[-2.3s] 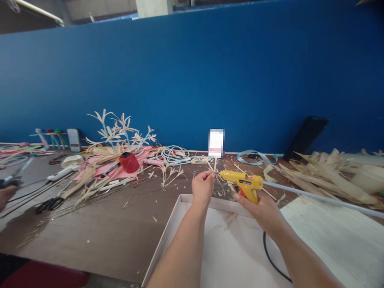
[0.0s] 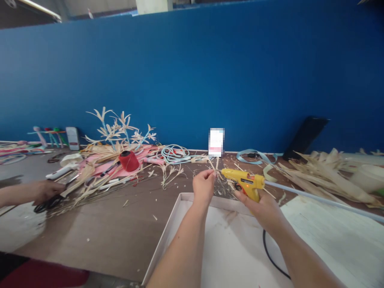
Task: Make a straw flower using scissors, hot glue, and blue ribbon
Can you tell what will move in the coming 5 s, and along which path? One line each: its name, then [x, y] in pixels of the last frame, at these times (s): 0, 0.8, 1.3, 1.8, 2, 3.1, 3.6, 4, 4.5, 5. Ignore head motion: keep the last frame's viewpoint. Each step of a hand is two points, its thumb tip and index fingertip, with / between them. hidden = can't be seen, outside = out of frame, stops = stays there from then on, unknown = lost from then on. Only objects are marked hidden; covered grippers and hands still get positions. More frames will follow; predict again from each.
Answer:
yellow hot glue gun: [247, 181] [252, 179] [344, 215] [331, 219] stops
small straw flower piece: [215, 169] [215, 169] [216, 168] [218, 169] [218, 168] [225, 172] [226, 173] [226, 173] [225, 174] [221, 171]
left hand: [215, 173]/[217, 171] [215, 172]/[216, 171] [217, 173]/[217, 171] [217, 173]/[218, 172] [219, 174]/[219, 173] [225, 178]/[226, 178] [225, 179]/[227, 178] [224, 179]/[228, 178] [224, 179]/[228, 178] [221, 177]/[224, 176]
right hand: [238, 190]/[239, 191] [242, 187]/[244, 191] [337, 210]/[340, 222] [326, 191]/[329, 195] [255, 165]/[252, 164] [228, 172]/[227, 176] [229, 174]/[227, 177] [228, 174]/[227, 177] [228, 174]/[227, 178] [229, 171]/[227, 174]

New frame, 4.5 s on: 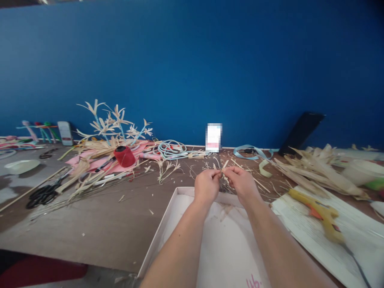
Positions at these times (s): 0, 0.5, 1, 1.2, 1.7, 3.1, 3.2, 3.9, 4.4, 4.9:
small straw flower piece: [221, 169] [218, 166] [215, 164] [215, 163] [218, 163] [221, 164] [222, 165] stops
left hand: [220, 174]/[224, 173] [217, 171]/[220, 171] [215, 168]/[216, 166] [215, 168]/[216, 166] [217, 167]/[217, 163] [220, 171]/[221, 171] [221, 172]/[222, 172] [224, 174]/[225, 177] stops
right hand: [224, 169]/[223, 173] [225, 166]/[223, 169] [218, 172]/[218, 171] [217, 173]/[217, 173] [219, 171]/[218, 172] [227, 166]/[224, 169] stops

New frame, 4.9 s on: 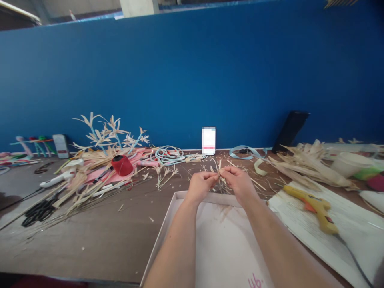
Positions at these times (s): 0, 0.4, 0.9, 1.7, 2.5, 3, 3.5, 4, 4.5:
left hand: [221, 175]/[221, 178] [219, 174]/[220, 177] [216, 173]/[218, 174] [215, 173]/[217, 174] stops
right hand: [221, 170]/[220, 173] [220, 169]/[219, 172] [220, 168]/[216, 170] [218, 170]/[217, 170] [217, 172]/[215, 172] [219, 168]/[216, 165] [218, 170]/[217, 170] stops

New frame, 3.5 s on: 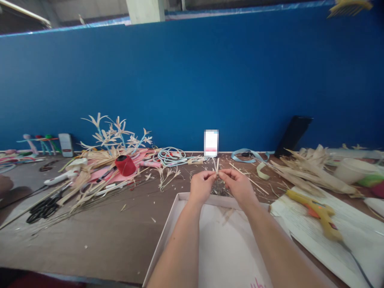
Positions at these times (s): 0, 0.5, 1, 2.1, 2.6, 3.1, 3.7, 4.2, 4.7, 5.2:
left hand: [216, 174]/[218, 174] [217, 175]/[219, 175] [216, 175]/[218, 175] [219, 174]/[220, 174] [215, 171]/[215, 168] [216, 172]/[215, 167] [215, 173]/[212, 167] [215, 173]/[215, 170] stops

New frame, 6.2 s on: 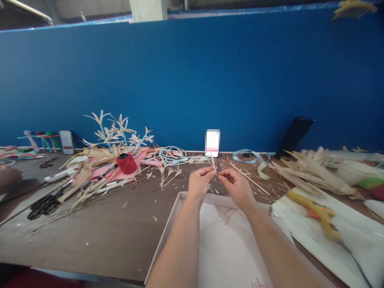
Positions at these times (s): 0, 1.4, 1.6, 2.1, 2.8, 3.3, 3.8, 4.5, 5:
small straw flower piece: [214, 166] [209, 167] [209, 166] [208, 166] [215, 167] [216, 167] [211, 166] [221, 168] [222, 169]
short straw strip: hidden hidden [245, 201] [221, 171] [219, 173] [223, 174] [220, 170] [233, 168] [233, 168]
left hand: [217, 170]/[216, 167] [212, 172]/[211, 170] [212, 171]/[211, 169] [211, 170]/[210, 168] [218, 171]/[216, 169] [220, 172]/[219, 171] [215, 170]/[214, 169] [224, 175]/[223, 173] [226, 175]/[224, 174]
right hand: [219, 176]/[219, 176] [254, 218]/[254, 223] [244, 199]/[246, 204] [223, 169]/[223, 174] [223, 176]/[219, 174] [226, 172]/[224, 168] [224, 173]/[222, 172] [230, 169]/[229, 171] [230, 170]/[228, 172]

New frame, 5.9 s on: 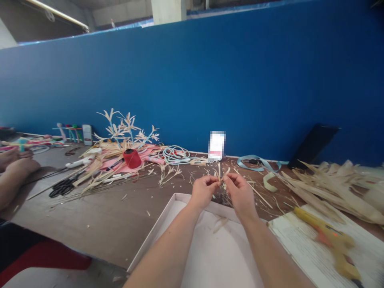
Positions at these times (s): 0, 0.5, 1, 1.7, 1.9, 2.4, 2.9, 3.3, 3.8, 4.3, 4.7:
yellow hot glue gun: [329, 234] [329, 234] [329, 234] [348, 226] [322, 204] [263, 160] [247, 177] [246, 178] [247, 177] [253, 178] [253, 182]
small straw flower piece: [220, 174] [216, 173] [217, 175] [219, 174] [217, 172] [209, 169] stops
short straw strip: [227, 174] [236, 170] hidden hidden hidden hidden hidden hidden hidden hidden hidden
left hand: [223, 182]/[221, 183] [218, 179]/[217, 180] [218, 180]/[217, 180] [219, 181]/[218, 181] [218, 180]/[217, 180] [212, 174]/[211, 174] stops
right hand: [225, 176]/[225, 176] [239, 172]/[239, 169] [348, 250]/[356, 259] [334, 235]/[346, 240] [313, 213]/[314, 210] [255, 173]/[258, 171] [242, 190]/[245, 196] [244, 191]/[250, 202] [248, 192]/[252, 201] [251, 193]/[246, 190] [246, 194]/[239, 190]

